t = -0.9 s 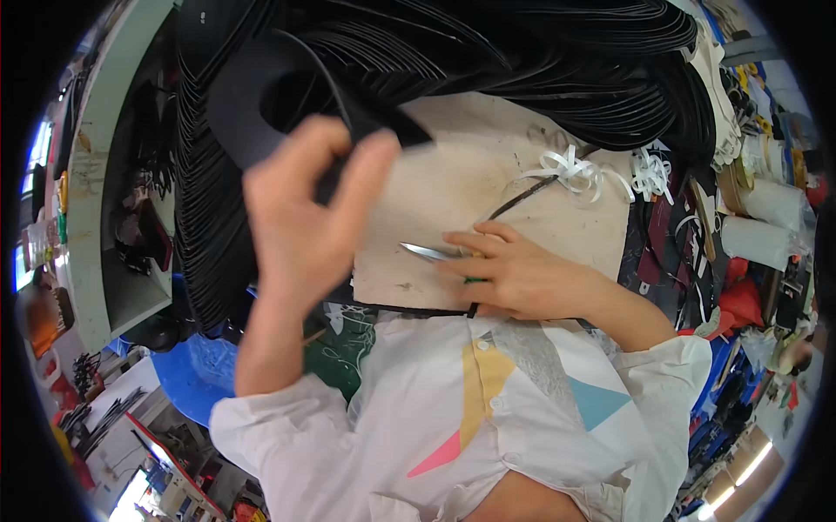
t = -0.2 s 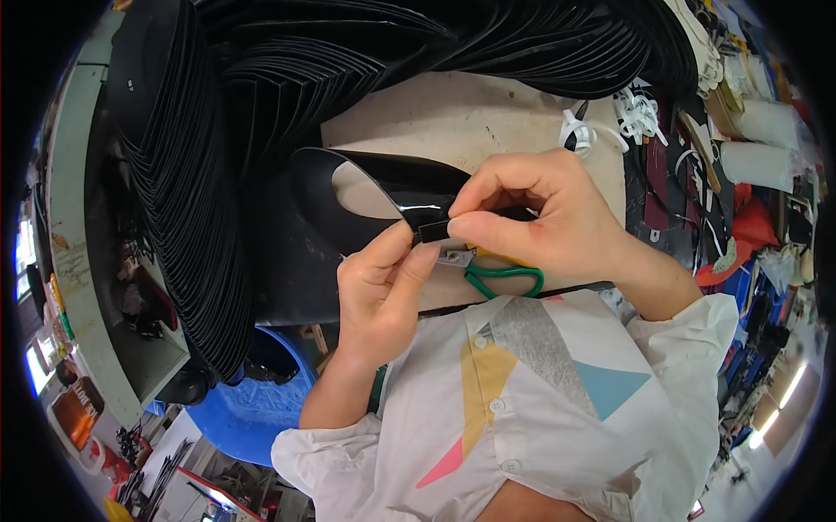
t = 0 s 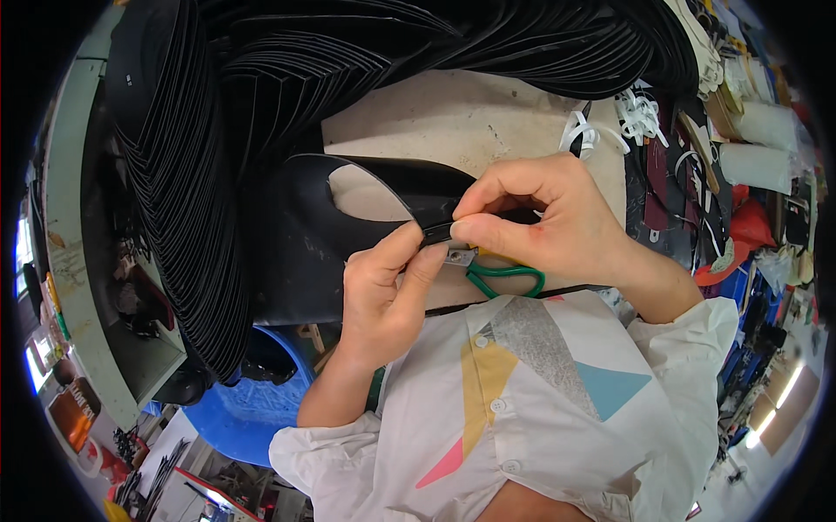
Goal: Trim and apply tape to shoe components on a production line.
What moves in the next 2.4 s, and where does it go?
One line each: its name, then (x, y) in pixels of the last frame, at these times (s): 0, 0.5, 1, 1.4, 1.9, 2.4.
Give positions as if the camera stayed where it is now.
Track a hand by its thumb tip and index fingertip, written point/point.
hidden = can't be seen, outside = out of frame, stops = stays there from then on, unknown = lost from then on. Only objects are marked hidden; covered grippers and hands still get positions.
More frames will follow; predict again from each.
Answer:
glossy black shoe upper: (385, 196) (387, 191) (377, 213) (309, 235) (286, 235) (293, 240)
long black tape strip: (516, 215) (487, 242) (535, 204) (443, 240) (445, 146) (432, 139)
scissors with yellow and green handles: (477, 261) (477, 261) (477, 261) (477, 261) (477, 261) (498, 259)
curled white tape backing paper: (581, 134) (581, 134) (581, 134) (581, 134) (558, 95) (529, 126)
left hand: (438, 250)/(443, 242) (433, 237)/(424, 256) (369, 271)/(381, 299) (350, 287)/(317, 245) (339, 258)/(316, 232) (310, 273)/(297, 223)
right hand: (466, 230)/(469, 223) (507, 262)/(536, 247) (489, 234)/(488, 214) (398, 273)/(406, 254) (592, 131)/(594, 115) (501, 299)/(513, 250)

